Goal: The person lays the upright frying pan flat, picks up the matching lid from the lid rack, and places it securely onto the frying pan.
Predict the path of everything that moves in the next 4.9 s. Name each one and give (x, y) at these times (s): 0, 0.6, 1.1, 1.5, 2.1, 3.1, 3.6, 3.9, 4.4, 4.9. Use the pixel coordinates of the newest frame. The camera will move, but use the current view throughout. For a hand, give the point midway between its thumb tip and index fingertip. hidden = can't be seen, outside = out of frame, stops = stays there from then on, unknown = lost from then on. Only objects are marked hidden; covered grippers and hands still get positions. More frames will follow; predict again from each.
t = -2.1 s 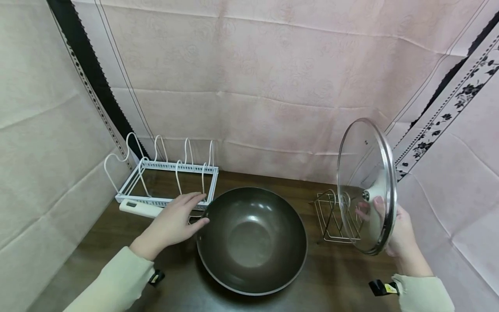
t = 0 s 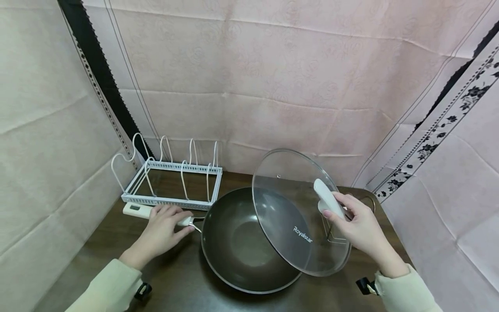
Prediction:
glass lid with white handle: (302, 212) (288, 222) (275, 228) (272, 234) (267, 239) (259, 239) stops
right hand: (324, 204) (306, 210) (289, 214) (283, 218) (276, 221) (268, 221) stops

